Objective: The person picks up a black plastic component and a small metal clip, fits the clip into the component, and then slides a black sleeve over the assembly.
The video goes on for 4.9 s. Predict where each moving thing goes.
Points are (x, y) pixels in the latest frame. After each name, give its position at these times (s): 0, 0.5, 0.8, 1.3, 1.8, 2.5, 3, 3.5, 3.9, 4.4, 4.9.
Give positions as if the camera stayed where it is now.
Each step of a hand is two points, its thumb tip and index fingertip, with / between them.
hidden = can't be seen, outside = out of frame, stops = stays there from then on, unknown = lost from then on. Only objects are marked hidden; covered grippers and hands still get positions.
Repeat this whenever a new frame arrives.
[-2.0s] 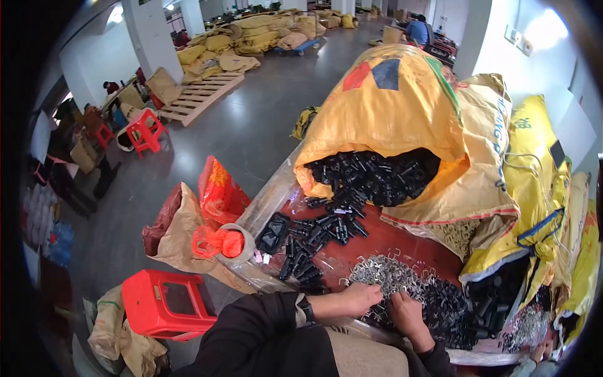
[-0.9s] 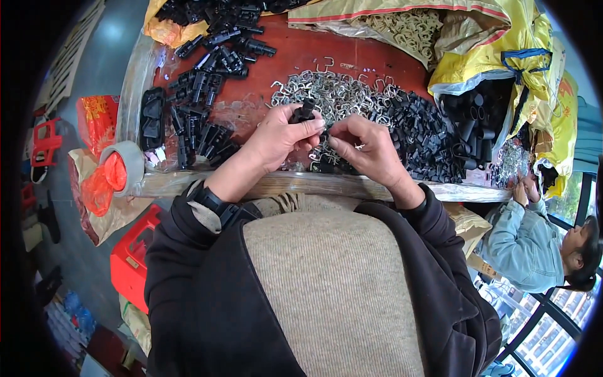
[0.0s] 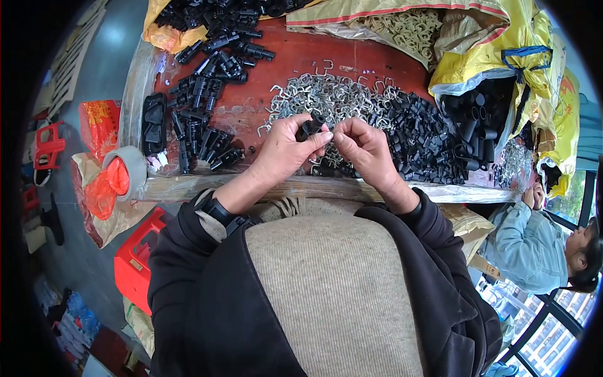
black plastic component: (310, 126) (309, 126) (325, 130) (329, 137) (332, 141) (331, 138) (332, 133) (325, 127) (331, 132) (331, 134) (325, 132)
small metal clip: hidden hidden hidden hidden hidden hidden hidden (354, 124) (343, 136) (342, 129) (338, 141)
left hand: (329, 135)/(326, 134) (326, 134)/(323, 135) (325, 133)/(335, 123) (318, 130)/(334, 126) (326, 143)/(339, 141) (325, 145)/(338, 142) (316, 136)/(330, 136) (313, 130)/(323, 128) (315, 132)/(330, 129) (317, 137)/(333, 131) (311, 134)/(326, 130)
right hand: (335, 137)/(336, 137) (338, 136)/(341, 133) (339, 140)/(343, 138) (335, 146)/(338, 144) (334, 155)/(339, 152) (334, 153)/(337, 151) (362, 117)/(364, 116) (362, 121)/(352, 125) (347, 136)/(338, 126) (344, 130)/(336, 122) (344, 144)/(335, 125)

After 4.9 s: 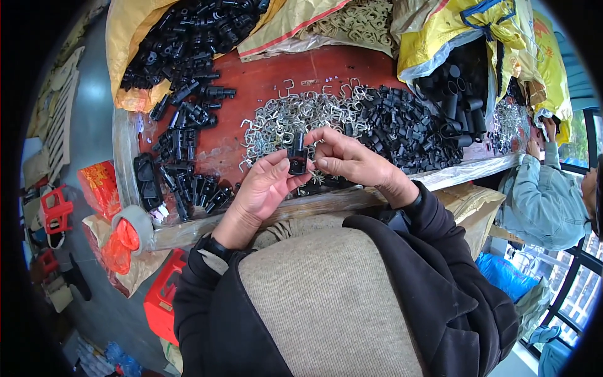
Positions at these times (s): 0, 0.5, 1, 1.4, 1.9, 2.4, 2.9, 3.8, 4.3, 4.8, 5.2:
beige plastic insert: hidden hidden hidden hidden hidden hidden (356, 84) (296, 150) (298, 159) stops
left hand: (284, 161)/(300, 152) (282, 157)/(300, 151) (289, 159)/(297, 153) (291, 164)/(301, 159) (296, 169)/(304, 161) (289, 164)/(298, 157) (291, 162)/(299, 154) (281, 155)/(296, 153) (290, 157)/(299, 154) stops
right hand: (319, 161)/(306, 145) (315, 156)/(318, 153) (314, 153)/(319, 152) (312, 163)/(315, 159) (316, 164)/(322, 157) (357, 47)/(360, 42) (359, 76)/(358, 82) (301, 141)/(294, 141) (364, 110)/(366, 105) (359, 118)/(361, 115) (339, 132)/(334, 128)

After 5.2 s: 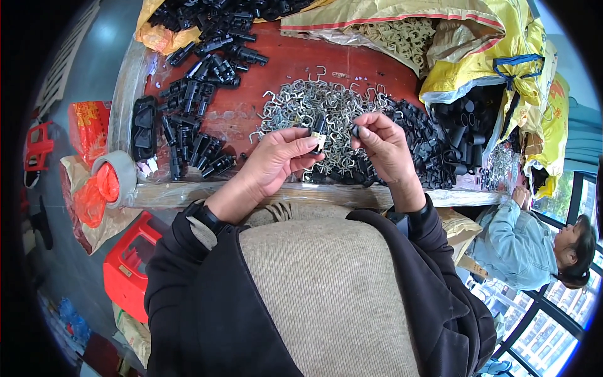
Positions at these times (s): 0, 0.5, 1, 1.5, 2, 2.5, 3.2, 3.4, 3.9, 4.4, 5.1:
black plastic component: (318, 134) (319, 144) (321, 142) (326, 148) (329, 147) (325, 159) (314, 146) (310, 146) (315, 150) (321, 140) hidden
beige plastic insert: (318, 141) (317, 144) (317, 147) (323, 154) (326, 153) (324, 156) hidden hidden hidden hidden hidden
small black plastic button: (356, 131) (323, 137) (319, 146) (324, 151) (326, 150) hidden hidden hidden hidden hidden hidden
black plastic sleeve: hidden hidden hidden (452, 152) (411, 142) (353, 163) (334, 157) (333, 157) (336, 163) (340, 155) (376, 164)
left hand: (312, 139)/(318, 136) (312, 139)/(319, 139) (310, 141)/(319, 145) (318, 145)/(324, 141) (321, 146)/(325, 139) (325, 157)/(329, 152) (314, 137)/(317, 129) (312, 139)/(312, 125) (318, 145)/(317, 126) (326, 161)/(325, 123) (308, 154)/(305, 121)
right hand: (363, 129)/(357, 124) (325, 143)/(325, 129) (380, 139)/(380, 130) (451, 155)/(458, 140) (432, 124)/(407, 109) (360, 129)/(337, 133) (347, 126)/(331, 123) (378, 125)/(350, 105) (341, 200)/(311, 127) (359, 174)/(323, 122) (383, 166)/(364, 144)

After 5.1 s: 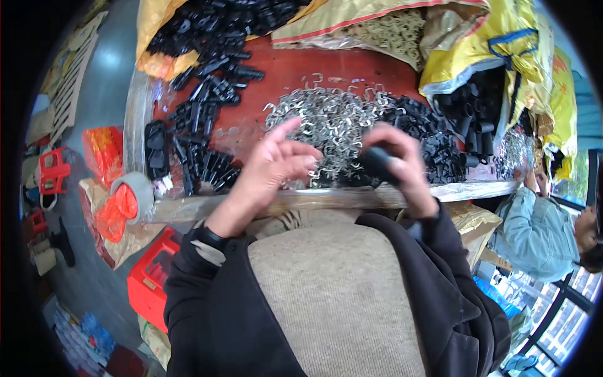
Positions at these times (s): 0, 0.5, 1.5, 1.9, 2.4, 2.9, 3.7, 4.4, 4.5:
black plastic component: (227, 178) (238, 176) (236, 161) (248, 158) (252, 167) (263, 166) (307, 152) (309, 157) (309, 158)
left hand: (311, 161)/(308, 128) (236, 179)/(235, 147) (223, 153)/(243, 139) (237, 160)/(253, 141) (239, 161)/(257, 146) (250, 163)/(268, 151) (293, 157)/(305, 150) (303, 158)/(315, 151) (303, 158)/(315, 152)
right hand: (386, 165)/(367, 145) (452, 251)/(454, 251) (311, 174)/(309, 166) (311, 174)/(312, 167) (310, 175)/(314, 170) (310, 173)/(313, 170) (312, 164)/(313, 161) stops

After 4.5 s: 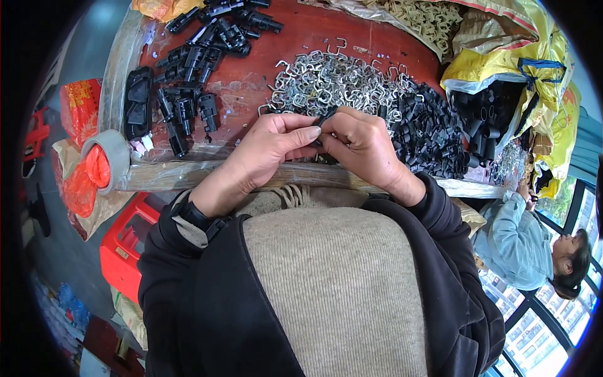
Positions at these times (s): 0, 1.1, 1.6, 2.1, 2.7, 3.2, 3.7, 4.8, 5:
black plastic component: (320, 129) (324, 121) (327, 112) (328, 114) (327, 108) (327, 111) (333, 113) (338, 127) (330, 124)
small metal clip: hidden (366, 101) (366, 107) (346, 118) (341, 118) (341, 122) (335, 122) (337, 136) (330, 133)
left hand: (314, 129)/(325, 123) (309, 124)/(322, 120) (310, 114)/(321, 109) (313, 120)/(322, 113) (313, 114)/(325, 105) (310, 117)/(327, 109) (315, 119)/(328, 111) (326, 133)/(333, 130) (321, 130)/(329, 127)
right hand: (325, 138)/(328, 135) (369, 104)/(373, 104) (368, 107)/(370, 113) (357, 115)/(357, 122) (349, 113)/(352, 117) (350, 118)/(346, 121) (345, 125)/(357, 122) (354, 125)/(362, 118) (404, 47)/(407, 36)

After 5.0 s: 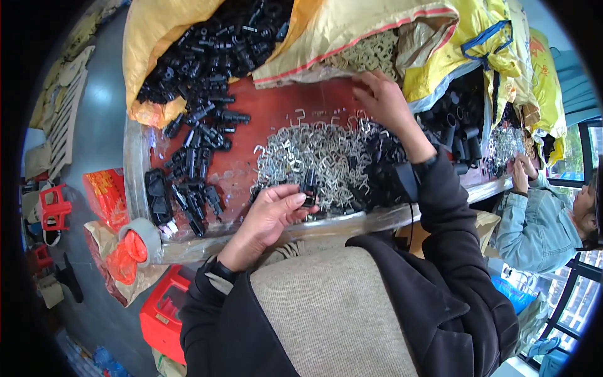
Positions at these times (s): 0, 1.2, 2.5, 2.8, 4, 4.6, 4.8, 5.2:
black plastic component: (308, 188) (297, 174) (312, 186) (313, 189) (318, 196) (352, 167) (350, 172) (344, 186)
beige plastic insert: hidden (315, 179) (314, 190) (316, 193) (318, 201) (351, 172) (349, 177) (344, 193)
small black plastic button: hidden hidden hidden hidden (381, 143) (383, 147) (382, 155) (353, 187)
left hand: (301, 196)/(309, 190) (293, 187)/(298, 173) (302, 188)/(309, 185) (303, 192)/(309, 189) (312, 201)/(318, 196) (346, 172)/(351, 168) (345, 179)/(349, 172) (338, 195)/(342, 186)
right hand: (356, 95)/(355, 83) (322, 182)/(315, 180) (317, 185)/(322, 181) (317, 188)/(322, 186) (375, 152)/(381, 144) (387, 150)/(383, 143) (385, 158)/(380, 149) (364, 188)/(364, 183)

